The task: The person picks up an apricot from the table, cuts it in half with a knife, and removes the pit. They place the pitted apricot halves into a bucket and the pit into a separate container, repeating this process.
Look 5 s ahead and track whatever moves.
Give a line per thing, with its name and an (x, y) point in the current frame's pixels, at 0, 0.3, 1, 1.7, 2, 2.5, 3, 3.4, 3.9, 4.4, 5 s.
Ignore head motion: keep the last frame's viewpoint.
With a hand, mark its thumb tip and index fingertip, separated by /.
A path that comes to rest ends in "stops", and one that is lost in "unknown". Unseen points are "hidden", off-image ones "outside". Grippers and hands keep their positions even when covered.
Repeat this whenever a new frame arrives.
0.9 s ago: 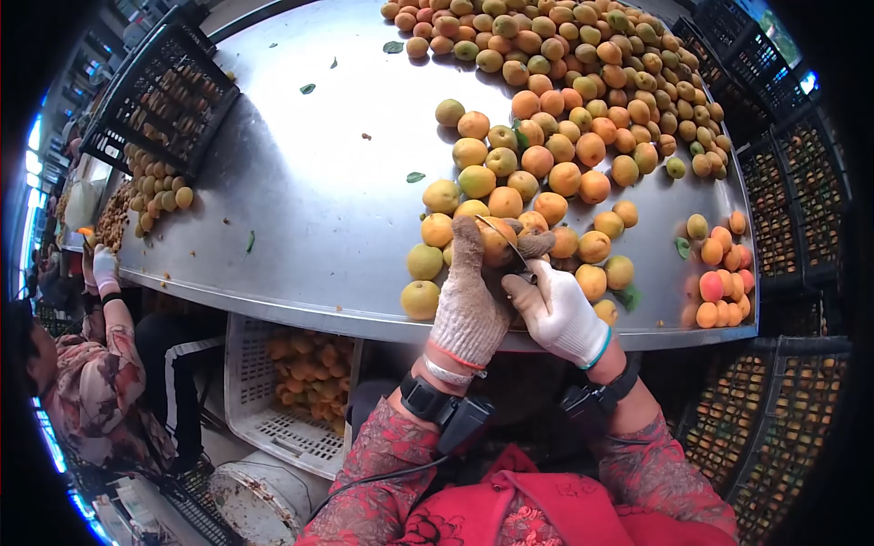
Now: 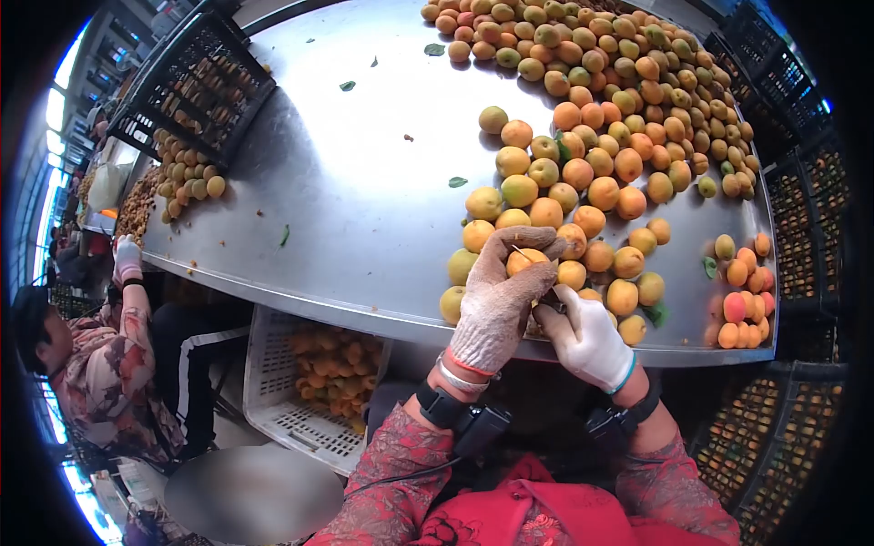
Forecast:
yellow-orange apricot: (527, 266) (538, 278) (562, 276) (528, 252) (535, 246) (553, 260) (569, 283) (571, 295) (569, 303) (571, 314) (591, 316)
curved knife with red handle: (549, 287) (555, 300) (573, 304) (594, 283) (590, 291) (606, 281) (625, 268) (698, 273) (679, 285) (650, 260) (636, 271)
left hand: (551, 267)/(543, 233) (561, 290)/(549, 248) (572, 296)/(570, 252) (529, 252)/(531, 226) (516, 238)/(544, 214) (519, 238)/(553, 218) (581, 298)/(574, 256) (593, 305)/(575, 262) (592, 310)/(580, 280) (592, 326)/(586, 297) (604, 331)/(605, 295)
right hand: (539, 314)/(542, 300) (548, 321)/(547, 304) (557, 310)/(576, 247) (562, 302)/(563, 259) (560, 310)/(564, 254) (568, 288)/(577, 246) (603, 262)/(596, 259) (711, 229)/(697, 206) (655, 269)/(666, 228) (674, 217)/(650, 209) (660, 221)/(643, 225)

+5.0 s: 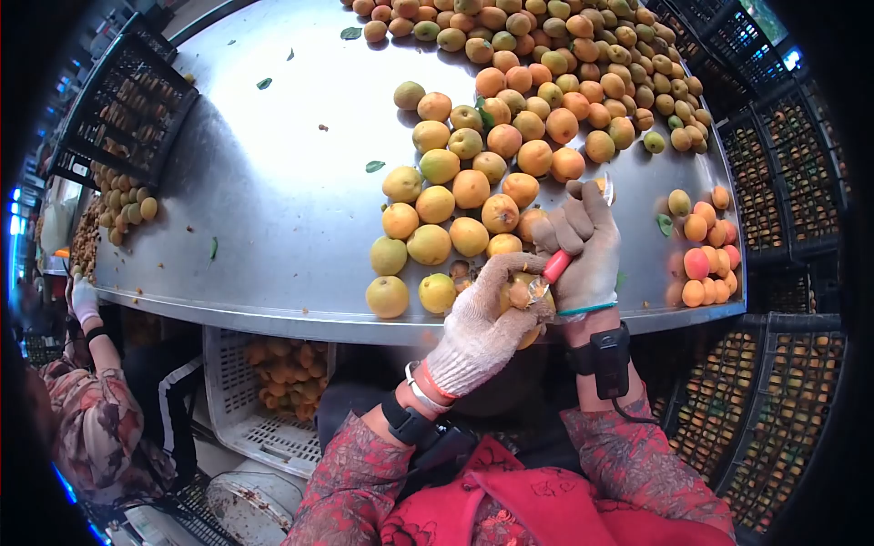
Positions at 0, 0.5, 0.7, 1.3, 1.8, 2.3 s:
yellow-orange apricot: (527, 295) (515, 281) (517, 291) (313, 378) hidden hidden
curved knife with red handle: (576, 239) (548, 275) (545, 296) (631, 256) (605, 326) (584, 278)
left hand: (544, 310)/(541, 270) (528, 287)/(527, 238) (521, 300)/(528, 235) (284, 348)/(307, 331) (267, 348)/(256, 332) (457, 233)/(457, 214)
right hand: (599, 181)/(579, 188) (512, 295)/(522, 259) (519, 302)/(529, 278) (608, 253)/(608, 244) (592, 338)/(590, 315) (565, 279)/(574, 252)

